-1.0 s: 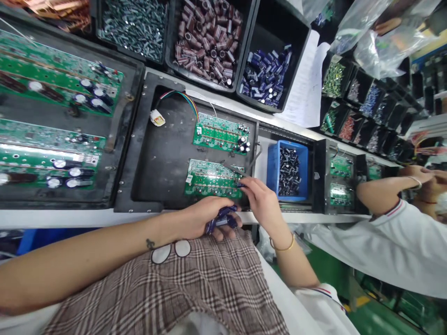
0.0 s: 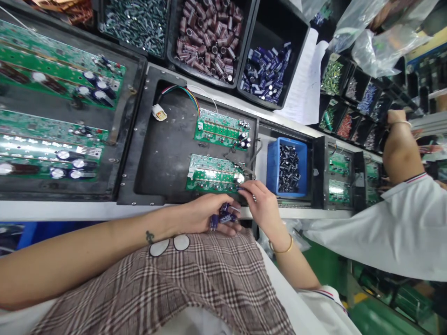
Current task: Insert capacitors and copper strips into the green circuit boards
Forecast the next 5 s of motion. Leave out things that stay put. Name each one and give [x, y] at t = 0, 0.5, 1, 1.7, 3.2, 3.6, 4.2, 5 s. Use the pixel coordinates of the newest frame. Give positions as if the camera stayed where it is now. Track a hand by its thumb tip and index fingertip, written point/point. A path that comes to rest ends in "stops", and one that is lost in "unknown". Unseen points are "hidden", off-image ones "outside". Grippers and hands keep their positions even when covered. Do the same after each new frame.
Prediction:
handful of brown capacitors: hidden hidden hidden hidden hidden hidden [214, 56] [207, 164]
left hand: [237, 201]/[242, 208] [232, 200]/[236, 204] [235, 190]/[235, 206] [235, 191]/[238, 198] [242, 21]/[240, 15] unknown
right hand: [243, 191]/[238, 188] [239, 192]/[235, 187] [240, 210]/[232, 201] [246, 190]/[240, 185] [254, 197]/[250, 190] [252, 195]/[251, 190] [253, 193]/[247, 187] [232, 157]/[219, 138]

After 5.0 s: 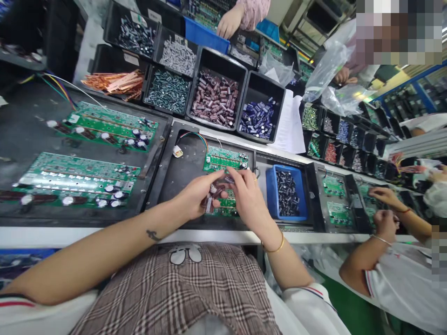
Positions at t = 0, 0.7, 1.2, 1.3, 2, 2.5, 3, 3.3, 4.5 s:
handful of brown capacitors: [217, 191] [211, 197] [208, 195] [209, 195] [209, 195] [204, 190] [204, 191] [204, 191] [219, 251]
left hand: [225, 173]/[230, 177] [215, 179]/[222, 179] [211, 179]/[219, 182] [211, 177]/[216, 184] [211, 180]/[218, 179] [204, 172]/[206, 184] [210, 177]/[215, 179] [205, 177]/[214, 177] [231, 246]/[237, 242]
right hand: [236, 185]/[226, 170] [233, 171]/[229, 169] [232, 171]/[225, 169] [233, 172]/[223, 169] [221, 167]/[219, 167] [218, 172]/[213, 169] [208, 165]/[208, 165] [206, 165]/[207, 165] [232, 216]/[226, 214]

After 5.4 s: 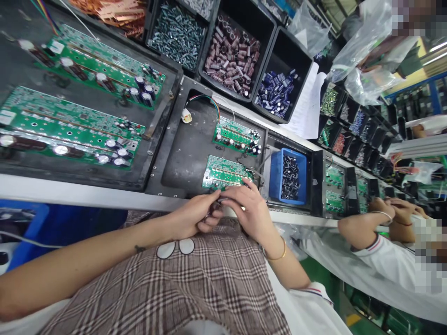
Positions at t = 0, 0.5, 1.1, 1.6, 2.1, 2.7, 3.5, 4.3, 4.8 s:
black tray with two green circuit boards: [209, 150] [209, 150] [209, 150] [209, 150] [209, 150] [213, 152] [11, 58] [49, 33] [49, 33]
black tray with two green circuit boards: [66, 93] [66, 93] [66, 93] [66, 93] [66, 93] [7, 77] hidden hidden hidden
handful of brown capacitors: [215, 207] [207, 214] [205, 207] hidden hidden hidden hidden hidden hidden
left hand: [222, 190]/[221, 206] [222, 202]/[221, 207] [211, 191]/[210, 209] [221, 219]/[217, 231] [191, 162]/[190, 150] [178, 143]/[192, 137] unknown
right hand: [226, 201]/[221, 194] [227, 189]/[220, 186] [214, 200]/[208, 195] [210, 185]/[208, 183] [207, 188]/[202, 189] [266, 168]/[262, 162] [156, 146]/[184, 96] [305, 178]/[327, 175] [302, 193]/[301, 193]

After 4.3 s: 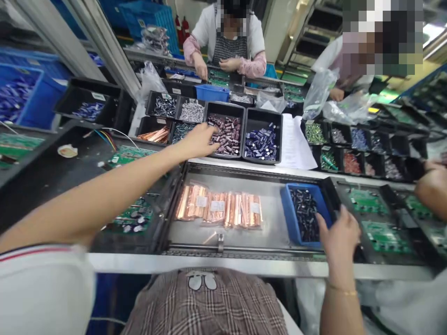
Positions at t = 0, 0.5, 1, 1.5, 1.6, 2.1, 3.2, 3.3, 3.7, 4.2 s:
black tray with two green circuit boards: [367, 220] [349, 215] [255, 205] [224, 205] stops
handful of brown capacitors: hidden hidden hidden [226, 126] [225, 131] [219, 200] [225, 220] stops
left hand: [219, 146]/[216, 133] [238, 143]/[238, 134] [237, 144]/[236, 140] [232, 122]/[233, 122] [234, 123]/[235, 125] [236, 187]/[240, 188] [235, 203]/[235, 208] [234, 204]/[237, 205] stops
right hand: [316, 212]/[342, 204] [325, 229]/[327, 229] [211, 221]/[217, 217] [208, 198]/[209, 196] [228, 179]/[226, 177] [236, 189]/[238, 183] [247, 192]/[250, 192] [247, 193]/[250, 192] [247, 193]/[249, 192] [241, 200]/[239, 191]

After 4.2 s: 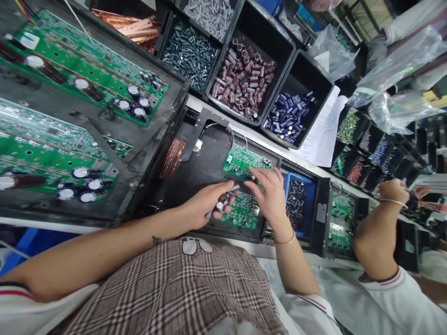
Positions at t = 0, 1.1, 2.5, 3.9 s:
handful of brown capacitors: [222, 202] [212, 199] [212, 196] [211, 258]
left hand: [236, 183]/[238, 193] [224, 185]/[224, 183] [218, 177]/[222, 181] [228, 246]/[228, 246]
right hand: [246, 184]/[246, 173] [235, 179]/[230, 169] [227, 168]/[224, 168] [236, 242]/[233, 229]

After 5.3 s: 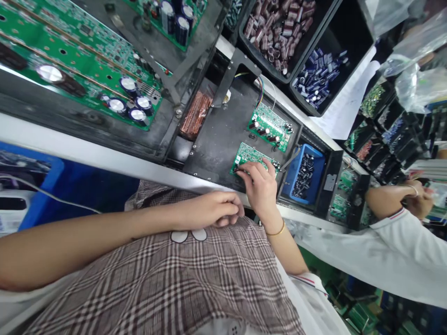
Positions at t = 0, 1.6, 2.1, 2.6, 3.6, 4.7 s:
handful of blue capacitors: hidden hidden [316, 81] [306, 102] [268, 183] [259, 163]
left hand: [242, 211]/[243, 219] [323, 85]/[326, 71] [320, 89]/[321, 84] unknown
right hand: [240, 171]/[237, 169] [313, 107]/[311, 100] [319, 104]/[319, 97] [284, 131]/[280, 129] [284, 117]/[277, 113] [279, 88]/[274, 80]

